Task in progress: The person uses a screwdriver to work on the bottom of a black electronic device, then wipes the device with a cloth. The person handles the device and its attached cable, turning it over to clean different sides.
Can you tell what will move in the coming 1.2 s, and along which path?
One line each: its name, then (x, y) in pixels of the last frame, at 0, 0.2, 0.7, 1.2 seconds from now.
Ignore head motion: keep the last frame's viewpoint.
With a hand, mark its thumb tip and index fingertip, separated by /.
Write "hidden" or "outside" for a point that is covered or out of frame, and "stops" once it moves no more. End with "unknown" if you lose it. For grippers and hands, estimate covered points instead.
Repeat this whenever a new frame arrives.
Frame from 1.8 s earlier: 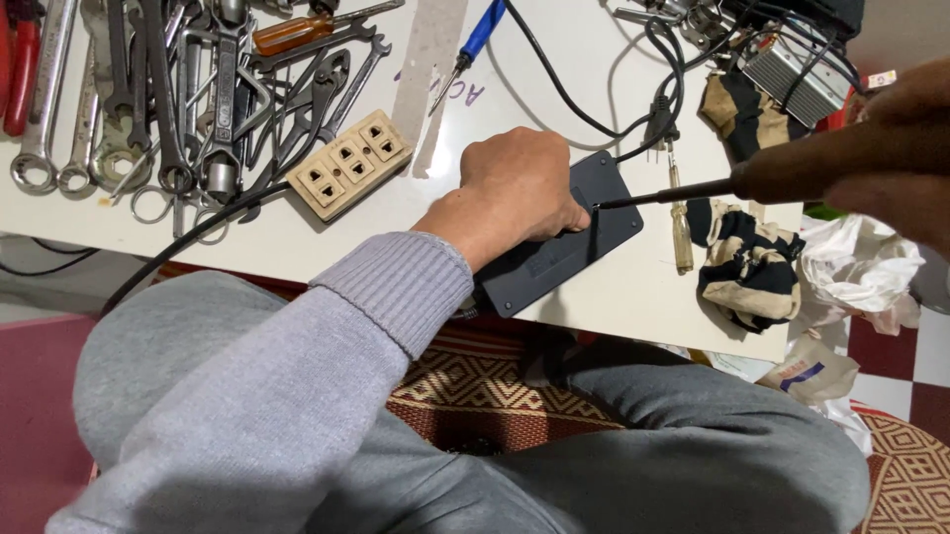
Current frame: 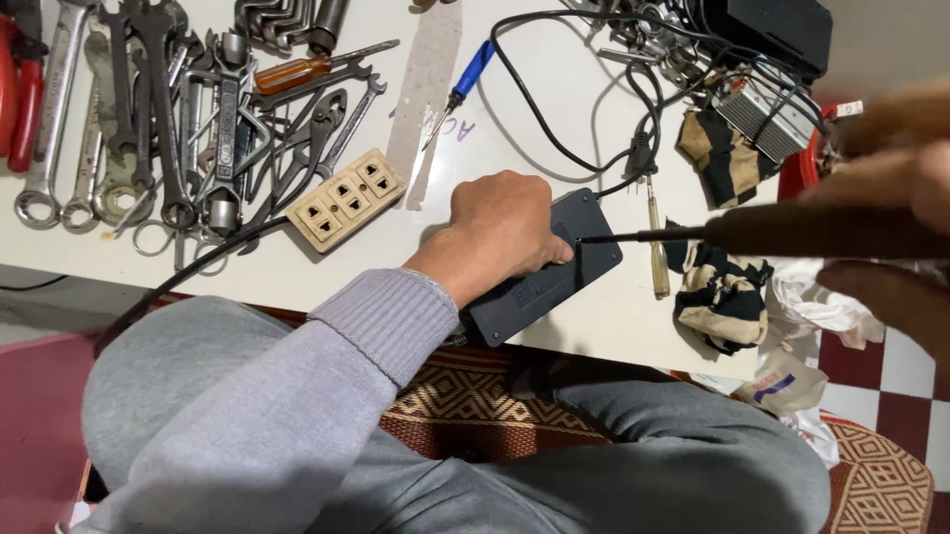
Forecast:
long screwdriver with brown wooden handle: (772, 231) (758, 232) (774, 234) (777, 256)
right hand: (808, 281)/(810, 185) (802, 260)/(805, 171) (794, 249)/(793, 195) (760, 285)/(769, 224)

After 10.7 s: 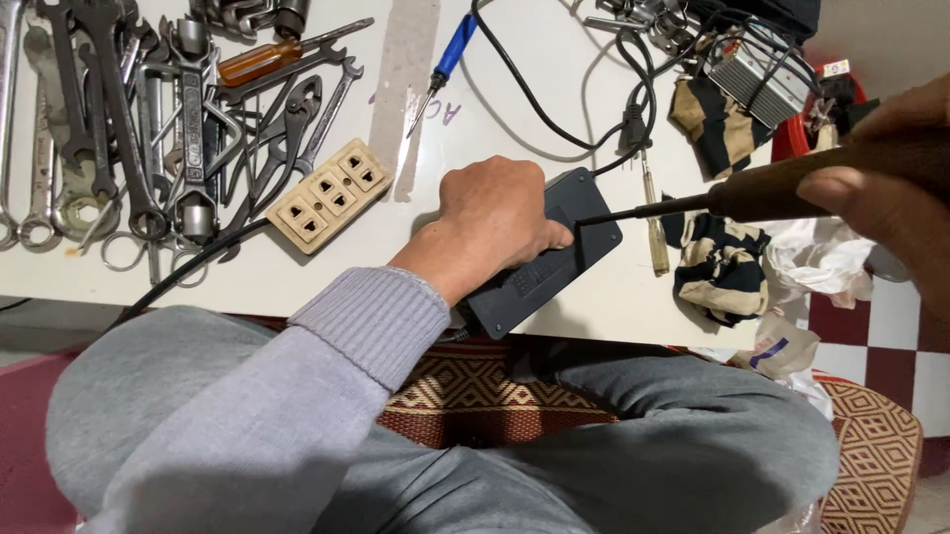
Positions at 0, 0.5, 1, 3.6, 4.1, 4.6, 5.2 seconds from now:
long screwdriver with brown wooden handle: (772, 193) (773, 199) (761, 208) (762, 211) (764, 213) (767, 215) (785, 210)
right hand: (823, 180)/(866, 127) (802, 215)/(831, 138) (783, 246)/(769, 192) (803, 253)/(805, 153) unknown

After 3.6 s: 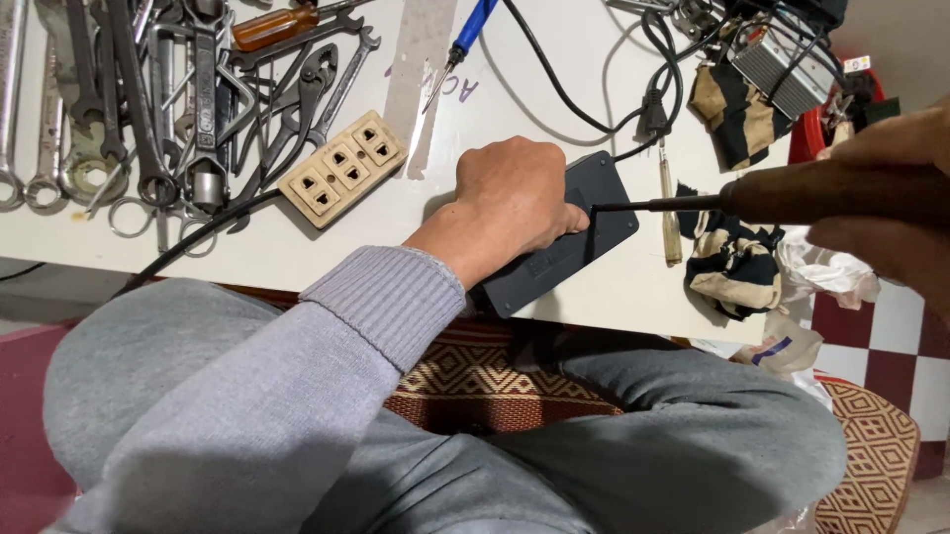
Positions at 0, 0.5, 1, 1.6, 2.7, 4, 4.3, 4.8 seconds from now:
long screwdriver with brown wooden handle: (787, 196) (790, 197) (793, 198) (819, 188) (759, 330) (713, 335) (714, 289) (725, 274)
left hand: (588, 225)/(539, 205) (584, 224)/(537, 208) (590, 222)/(536, 216) (597, 211)/(529, 194) (526, 271)/(523, 238) (525, 263)/(522, 246) stops

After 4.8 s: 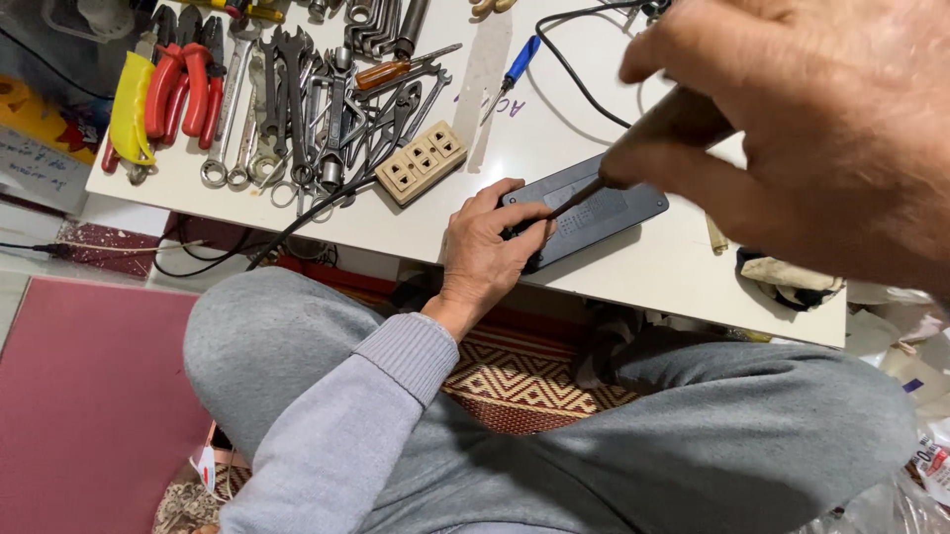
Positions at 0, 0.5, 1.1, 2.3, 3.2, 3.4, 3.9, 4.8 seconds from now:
long screwdriver with brown wooden handle: (641, 144) (648, 143) (642, 143) (669, 105) (666, 30) (680, 15) (677, 23) outside
black power adapter with cable: (585, 208) (585, 208) (585, 208) (581, 212) (601, 146) (601, 145) (608, 142) (648, 109)
left hand: (547, 226)/(551, 213) (549, 229)/(550, 214) (547, 227)/(550, 212) (566, 253)/(549, 213) (563, 211)/(540, 111) (568, 213)/(541, 113) (583, 199)/(549, 99) (660, 56)/(640, 20)
right hand: (610, 144)/(653, 65) (641, 153)/(648, 58) (629, 136)/(678, 38) (617, 127)/(662, 40) outside (710, 15)/outside (660, 14)/outside outside

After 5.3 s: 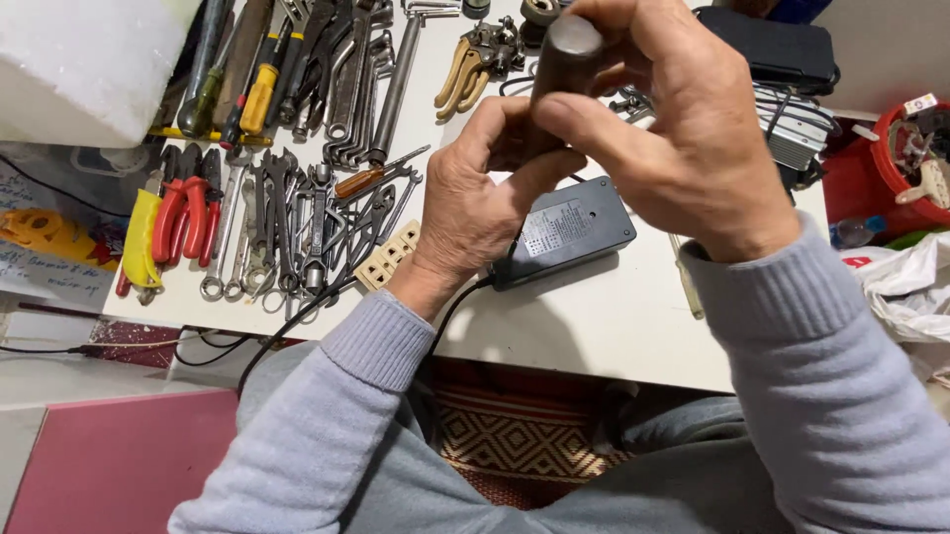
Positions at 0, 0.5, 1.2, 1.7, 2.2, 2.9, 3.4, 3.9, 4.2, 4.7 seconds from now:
long screwdriver with brown wooden handle: (543, 125) (546, 131) (543, 121) (556, 125) (557, 121) (547, 130) (539, 141) (553, 138) (564, 156) (559, 150)
left hand: (573, 160)/(542, 126) (586, 165)/(560, 118) (564, 164)/(561, 103) (573, 167)/(575, 113) (571, 171)/(569, 118) (573, 183)/(544, 140) (574, 189)/(550, 148) (576, 186)/(556, 140) (594, 205)/(583, 148) (568, 196)/(556, 155)
right hand: (520, 105)/(581, 26) (567, 113)/(592, 32) (562, 115)/(573, 28) (545, 121)/(569, 31) (556, 113)/(590, 29) (521, 117)/(579, 44) (518, 116)/(546, 48) (522, 117)/(595, 51) (536, 110)/(577, 63) (529, 111)/(584, 69)

